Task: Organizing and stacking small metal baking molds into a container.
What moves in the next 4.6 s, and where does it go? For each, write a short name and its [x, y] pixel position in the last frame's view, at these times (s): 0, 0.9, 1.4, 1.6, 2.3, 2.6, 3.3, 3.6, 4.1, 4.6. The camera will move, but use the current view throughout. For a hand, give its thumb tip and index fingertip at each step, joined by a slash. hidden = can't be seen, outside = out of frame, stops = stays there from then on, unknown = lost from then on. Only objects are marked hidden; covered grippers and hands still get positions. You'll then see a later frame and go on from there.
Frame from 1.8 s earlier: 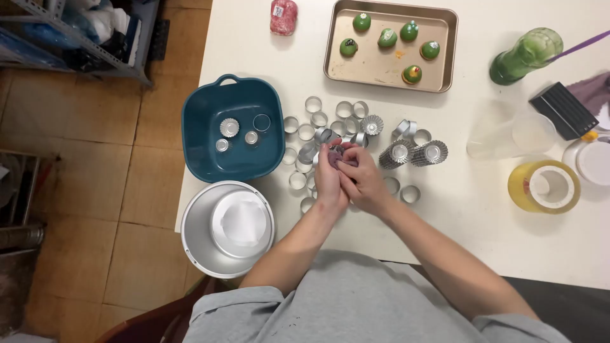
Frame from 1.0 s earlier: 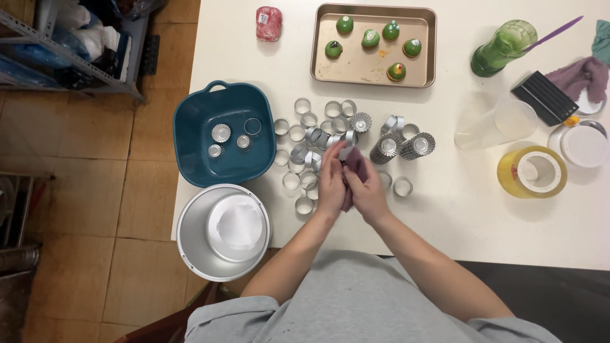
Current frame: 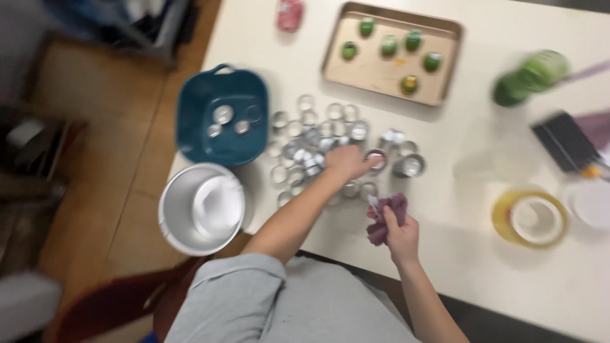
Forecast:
purple cloth: [386, 217] [381, 231] [376, 229] [371, 228] [324, 157] [330, 153] [360, 176] [359, 171] [405, 219] [397, 228]
fluted metal tart mold: [376, 160] [317, 142] [317, 142] [317, 142] [317, 142] [317, 142] [317, 142] [317, 142] hidden hidden
fluted metal tart mold: [223, 114] [234, 129] [228, 117] [213, 112] [311, 155] [308, 152] [334, 152] [335, 147] [381, 143] [373, 151]
left hand: [381, 162]/[353, 163] [233, 132]/[232, 126] [235, 125]/[230, 115] [222, 120]/[215, 107] [311, 147]/[323, 146] [322, 145]/[339, 147] [347, 159]/[342, 169] [357, 171]/[358, 182] [389, 152]/[372, 157] [275, 98]/[273, 101]
right hand: [386, 207]/[377, 208] [381, 224]/[375, 226] [372, 224]/[368, 222] [369, 224]/[364, 223] [327, 170]/[327, 164] [331, 160]/[328, 153] [354, 166]/[351, 166] [349, 167]/[350, 161] [401, 207]/[398, 210] [393, 217]/[390, 217]

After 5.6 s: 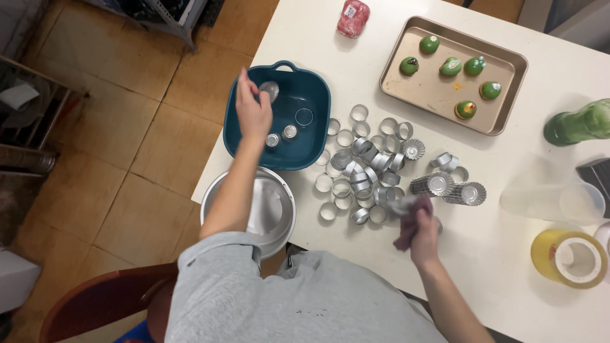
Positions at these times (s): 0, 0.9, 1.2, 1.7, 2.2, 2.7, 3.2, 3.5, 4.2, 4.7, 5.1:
purple cloth: [412, 219] [364, 161] [374, 169] [389, 188] [469, 255] [454, 272] [433, 261] [427, 258] [363, 167] [398, 206] [414, 182]
fluted metal tart mold: [269, 91] [365, 162] [373, 165] [388, 185] [449, 185] [477, 195] stops
small fluted metal mold: [273, 140] [273, 140] [273, 140] [273, 140] [273, 140] [280, 139] [285, 138] [284, 117] [361, 171] [395, 180] [407, 183]
left hand: [262, 92]/[247, 73] [349, 152]/[364, 147] [354, 151]/[372, 153] [384, 186]/[390, 188] [428, 174]/[413, 177] [304, 134]/[300, 127] [282, 149]/[277, 132] [276, 126]/[279, 117] [344, 156]/[360, 152] [376, 169]/[390, 170] [396, 173]/[401, 177]
right hand: [412, 210]/[407, 210] [366, 173]/[365, 166] [387, 166]/[381, 157] [385, 190]/[387, 170] [470, 250]/[463, 247] [475, 254]/[450, 259] [452, 242]/[433, 247] [444, 240]/[425, 246] [366, 180]/[363, 171] [384, 193]/[383, 190] [404, 187]/[402, 177]

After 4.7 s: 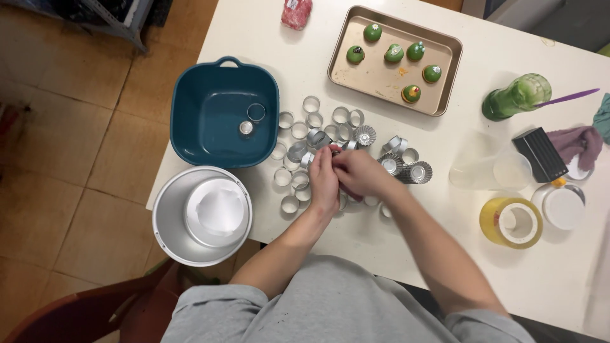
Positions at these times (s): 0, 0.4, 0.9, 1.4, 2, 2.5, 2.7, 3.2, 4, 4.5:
purple cloth: [347, 183] [360, 159] [361, 166] [395, 207] [436, 232] [401, 236] [391, 237] [389, 228] [333, 146] [345, 162]
small fluted metal mold: [334, 154] [343, 155] [352, 153] [419, 164] [429, 153] [442, 166] stops
small fluted metal mold: [246, 128] [246, 128] [246, 128] [246, 128] [246, 128] [246, 128] [264, 132] [251, 99] [330, 142] [334, 151]
left hand: [323, 149]/[337, 149] [339, 150]/[346, 155] [355, 168]/[356, 177] [411, 156]/[394, 164] [418, 164]/[412, 148] [240, 120]/[232, 111] [270, 146]/[258, 126] [244, 118]/[250, 99] [321, 140]/[333, 133] [325, 144]/[339, 141]
right hand: [333, 171]/[332, 169] [352, 164]/[350, 156] [361, 167]/[353, 179] [390, 201]/[380, 203] [438, 221]/[441, 202] [397, 229]/[397, 226] [385, 224]/[384, 223] [384, 216]/[383, 216] [332, 154]/[330, 149] [347, 158]/[346, 156]

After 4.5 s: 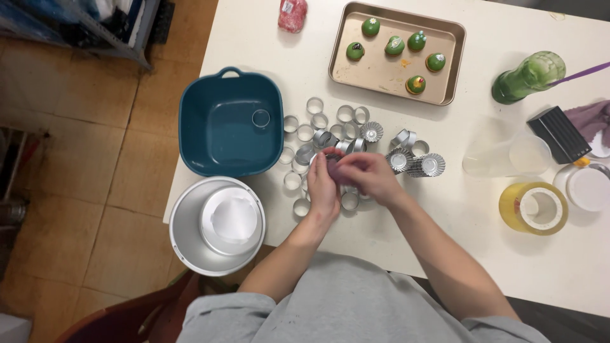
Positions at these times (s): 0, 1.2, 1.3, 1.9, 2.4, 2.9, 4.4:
purple cloth: [341, 171] [455, 231] [459, 231] [463, 205] [494, 219] [340, 167] [433, 229]
small fluted metal mold: [329, 162] [421, 157] [423, 161] [437, 178] stops
metal ring mold: [260, 118] [260, 118] [260, 118] [260, 118] [244, 104] [331, 160] [356, 158]
left hand: [320, 154]/[334, 150] [433, 164]/[422, 158] [425, 165]/[418, 152] [251, 129]/[244, 122] [243, 111]/[243, 109] [321, 164]/[319, 151] [352, 169]/[358, 159]
right hand: [343, 168]/[341, 165] [454, 223]/[450, 216] [460, 224]/[456, 219] [455, 196]/[461, 191] [488, 206]/[485, 209] [350, 166]/[347, 152] [433, 223]/[431, 212]

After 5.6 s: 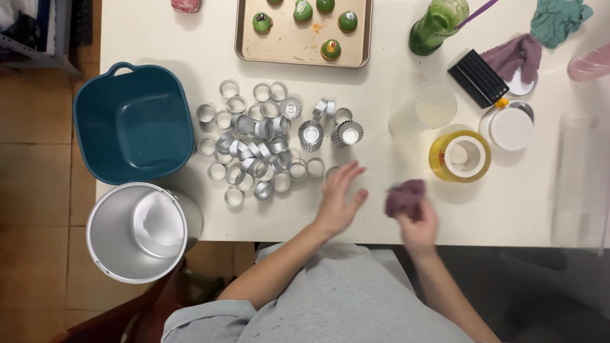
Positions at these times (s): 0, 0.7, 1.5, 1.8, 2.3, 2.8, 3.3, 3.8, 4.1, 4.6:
stack of fluted metal molds: [347, 134] [345, 141] [354, 155] [374, 148] [335, 141] [321, 146] [318, 146] [295, 146] [252, 178] [182, 198]
stack of fluted metal molds: [311, 136] [311, 136] [311, 136] [311, 136] [311, 136] [316, 146] [322, 155] [311, 149] [284, 167] [222, 172]
left hand: [368, 196]/[367, 173] [315, 208]/[307, 192] [309, 194]/[302, 180] [302, 199]/[298, 186] [294, 170]/[288, 157] [323, 146]/[326, 131] [331, 143]/[326, 123] [294, 143]/[281, 131] [221, 182]/[210, 176] [136, 225]/[139, 217]
right hand: [397, 208]/[403, 193] [334, 157]/[338, 131] [341, 163]/[354, 144] [355, 163]/[365, 140] [316, 166]/[318, 147] [331, 168]/[337, 144] [319, 176]/[326, 134] [313, 164]/[312, 136] [298, 187]/[280, 156] [217, 204]/[189, 178]

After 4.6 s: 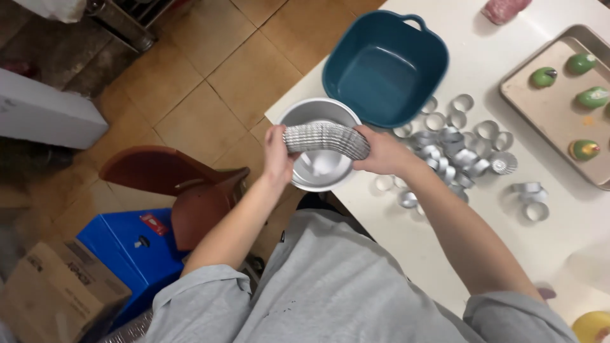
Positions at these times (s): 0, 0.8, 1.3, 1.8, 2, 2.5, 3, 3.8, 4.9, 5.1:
stack of fluted metal molds: [326, 138] [320, 145] [323, 150] [323, 149] [321, 150] [315, 148] [315, 142] [295, 146] stops
stack of fluted metal molds: [355, 144] [325, 135] [334, 140] [332, 130] [326, 125] [319, 125] [326, 123] [327, 117] [379, 251] [387, 245]
left hand: [283, 129]/[286, 125] [302, 136]/[304, 136] [312, 144]/[303, 141] [297, 137]/[305, 138] [281, 125]/[294, 120] [282, 119]/[288, 107] [287, 104]/[294, 97] [313, 99]/[334, 116] [376, 239]/[378, 225] [350, 221]/[353, 208]
right hand: [355, 166]/[351, 130] [315, 147]/[336, 127] [326, 154]/[344, 128] [328, 148]/[348, 119] [318, 146]/[336, 111] [314, 143]/[319, 113] [319, 139]/[328, 115] [309, 119]/[330, 109] [369, 258]/[381, 235] [376, 251]/[392, 233]

